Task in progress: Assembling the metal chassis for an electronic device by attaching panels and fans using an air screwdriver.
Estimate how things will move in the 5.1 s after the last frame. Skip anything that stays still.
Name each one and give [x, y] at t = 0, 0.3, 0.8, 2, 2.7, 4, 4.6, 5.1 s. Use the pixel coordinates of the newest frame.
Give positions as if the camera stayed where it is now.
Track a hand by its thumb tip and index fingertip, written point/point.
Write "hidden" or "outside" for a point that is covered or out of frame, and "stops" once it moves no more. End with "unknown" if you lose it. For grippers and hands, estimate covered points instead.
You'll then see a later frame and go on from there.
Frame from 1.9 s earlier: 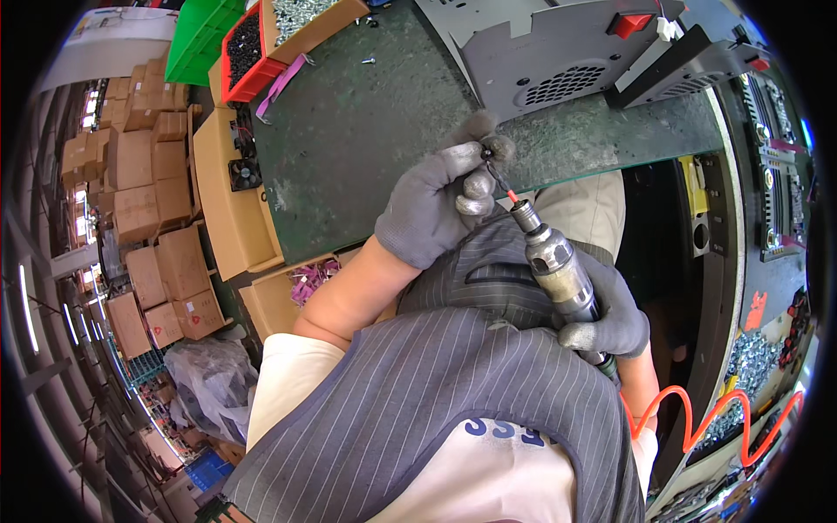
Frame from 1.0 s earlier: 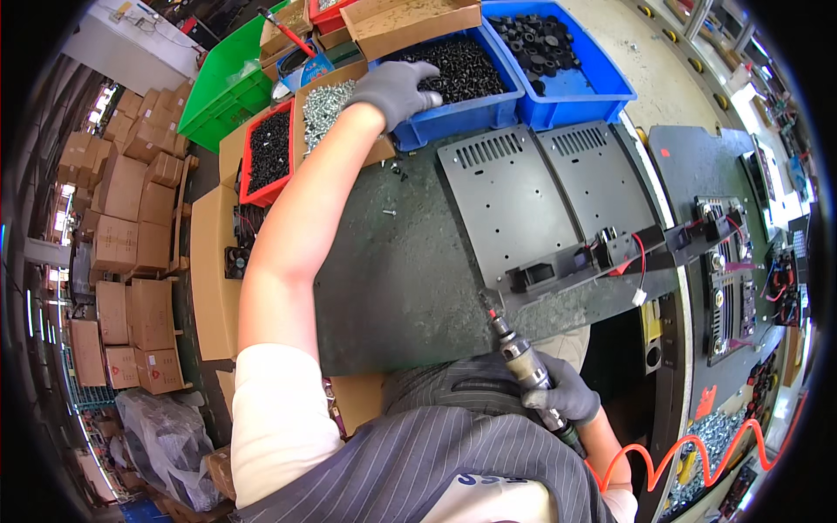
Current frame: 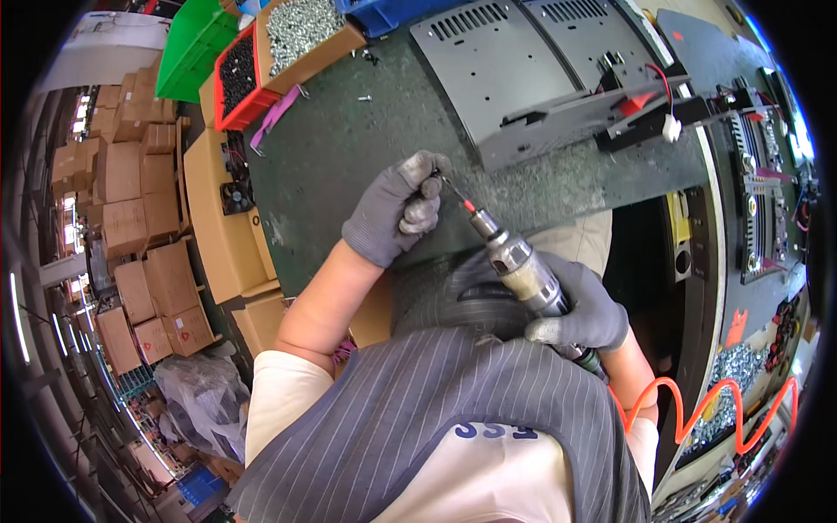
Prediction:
air screwdriver with orange hose: [526, 275] [532, 305] [552, 314] [558, 279] [571, 320] [674, 337] [705, 268] [706, 276]
gray L-shaped metal chassis with fan: [536, 105] [536, 105] [536, 105] [536, 105] [536, 105] [505, 101] [508, 102] [319, 258]
left hand: [414, 152]/[443, 161] [443, 173]/[468, 190] [482, 182]/[495, 188] [447, 147]/[459, 140] [513, 191]/[530, 205] [492, 165]/[485, 130] [453, 143]/[438, 115] [251, 199]/[272, 183]
right hand: [532, 340]/[517, 264] [531, 368]/[520, 286] [555, 370]/[532, 294] [542, 323]/[545, 265] [565, 375]/[550, 290] [660, 357]/[668, 322] [715, 295]/[696, 277] [717, 187]/[732, 167]

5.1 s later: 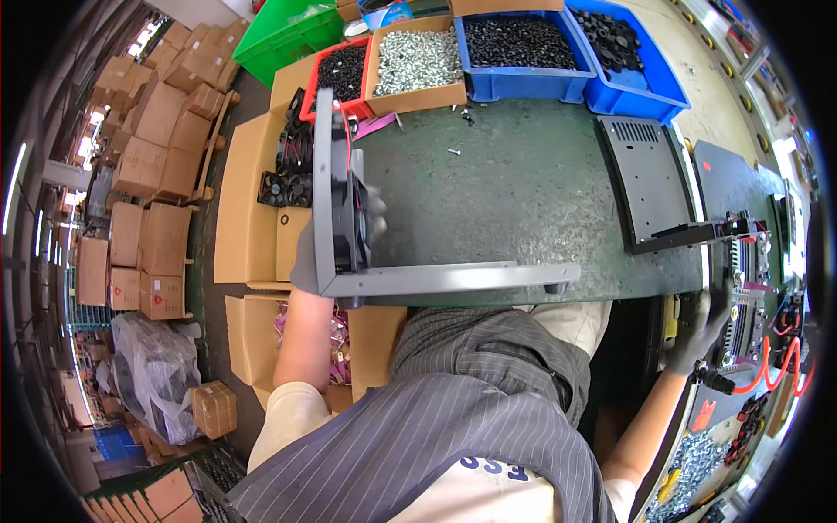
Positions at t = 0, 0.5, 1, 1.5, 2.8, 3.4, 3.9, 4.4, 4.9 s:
gray L-shaped metal chassis with fan: [373, 268] [455, 216] [449, 210] [453, 204] [460, 220] [458, 214] [435, 206] [417, 224] [417, 224]
gray L-shaped metal chassis with fan: [660, 203] [730, 173] [620, 211] [654, 236] stops
vented front panel with knobs: [743, 327] [743, 327] [743, 327] [743, 327] [561, 127] [528, 135] [532, 122] stops
vented front panel with knobs: [751, 261] [751, 261] [751, 261] [751, 261] [751, 261] [751, 261] [751, 261] [751, 261] [756, 236]
left hand: [325, 188]/[346, 182] [464, 226]/[445, 196] [471, 231]/[446, 202] [457, 218]/[430, 191] [447, 224]/[438, 197] [454, 224]/[429, 202] [437, 216]/[436, 176] [639, 212]/[662, 177] [629, 247]/[612, 221]
right hand: [711, 296]/[726, 282] [787, 228]/[790, 208] [630, 247]/[669, 200] [739, 368]/[731, 369] [608, 119]/[605, 91] [542, 156]/[563, 109] [572, 241]/[618, 190] [750, 326]/[750, 323] [756, 261]/[753, 258]

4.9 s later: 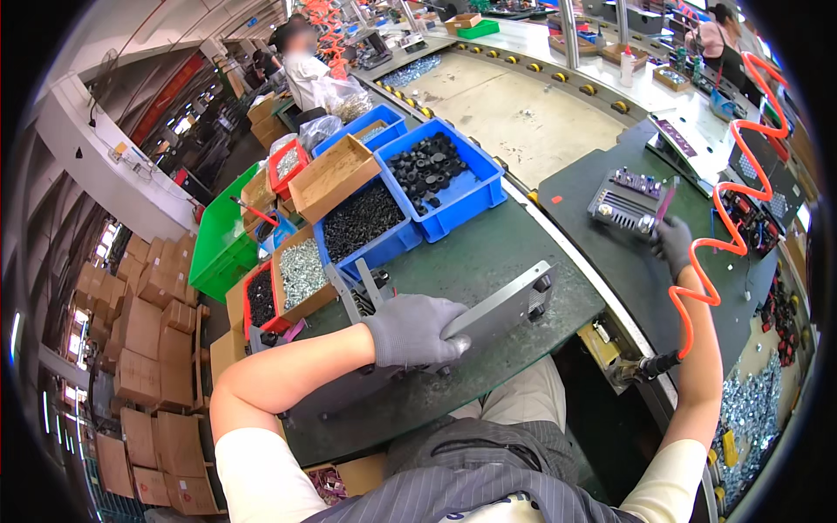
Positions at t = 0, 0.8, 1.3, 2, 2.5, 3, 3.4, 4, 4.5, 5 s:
air screwdriver with orange hose: [638, 370] [638, 370] [638, 370] [635, 375] [627, 373] [627, 379] [645, 410] [521, 423] [497, 438] [467, 456]
gray L-shaped metal chassis with fan: [484, 320] [485, 324] [487, 328] [460, 339] stops
vented front panel with knobs: [630, 205] [512, 231] [516, 240] stops
left hand: [468, 342]/[458, 328] [470, 345]/[454, 335] [468, 349]/[457, 333] [237, 313]/[237, 306] [279, 308]/[275, 302] [256, 295]/[262, 288] [234, 296]/[240, 292] [223, 290]/[228, 281] [418, 410]/[438, 403] [409, 376]/[436, 378]
right hand: [657, 217]/[656, 216] [540, 255]/[541, 255] [541, 254]/[538, 253] [655, 387]/[653, 359] [654, 383]/[646, 358] [642, 379]/[630, 371] [665, 423]/[654, 403] [551, 450]/[553, 400] [520, 448]/[506, 433] [499, 489]/[486, 447]

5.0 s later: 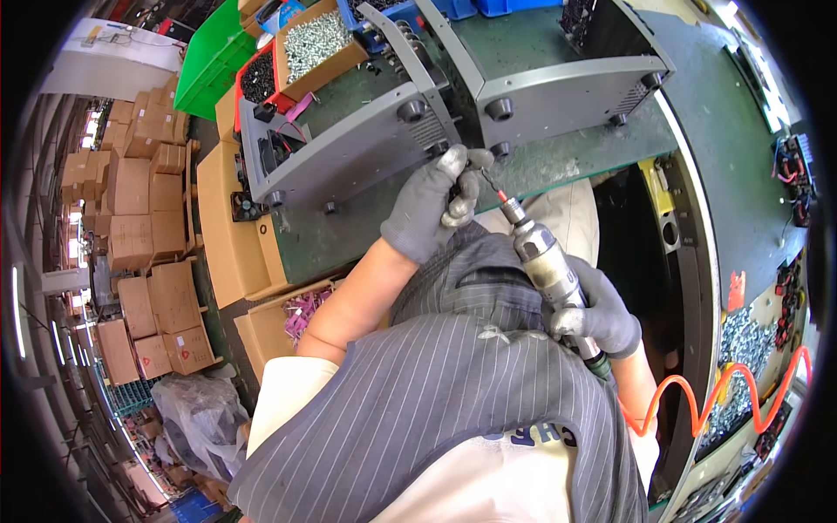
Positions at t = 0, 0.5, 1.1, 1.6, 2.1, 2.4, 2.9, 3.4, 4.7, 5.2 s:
air screwdriver with orange hose: [547, 267] [541, 278] [519, 233] [506, 228] [504, 231] [528, 274] [532, 278] [514, 281] [523, 244] [518, 237]
gray L-shaped metal chassis with fan: [340, 154] [340, 154] [340, 154] [362, 168] [370, 176] [359, 162] [359, 162] [359, 162] [359, 162] [389, 161]
left hand: [456, 152]/[488, 163] [471, 161]/[498, 176] [413, 169]/[406, 149] [388, 153]/[395, 127] [408, 161]/[408, 140] [401, 141]/[400, 101] [435, 183]/[466, 192] [427, 162]/[458, 183] [346, 117]/[380, 141] [405, 90]/[399, 87]
right hand: [560, 328]/[538, 267] [549, 339]/[530, 273] [514, 275]/[506, 234] [489, 261]/[490, 229] [485, 275]/[500, 229] [512, 321]/[525, 260] [527, 333]/[523, 263] [514, 343]/[504, 256] [521, 306]/[509, 237] [514, 287]/[495, 240]

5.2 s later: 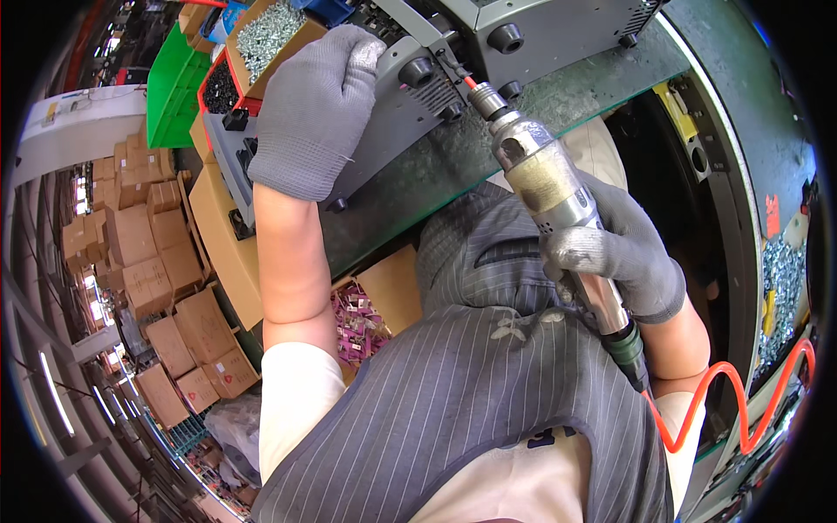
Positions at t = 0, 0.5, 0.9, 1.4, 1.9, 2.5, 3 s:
air screwdriver with orange hose: [549, 186] [558, 189] [570, 218] [553, 228] [547, 198] [537, 184] [545, 187]
gray L-shaped metal chassis with fan: [379, 131] [344, 136] [344, 136] [344, 136] [344, 136] [352, 146] [347, 145]
left hand: [375, 45]/[368, 44] [396, 87]/[408, 91] [442, 134]/[472, 127] [444, 118]/[475, 142] [475, 189]/[474, 177] [375, 132]/[374, 108] [407, 106]/[387, 87]
right hand: [570, 252]/[528, 195] [564, 260]/[545, 187] [587, 286]/[556, 218] [574, 298]/[532, 205] [549, 255]/[534, 197] [533, 214]/[525, 181] [539, 235]/[537, 183]

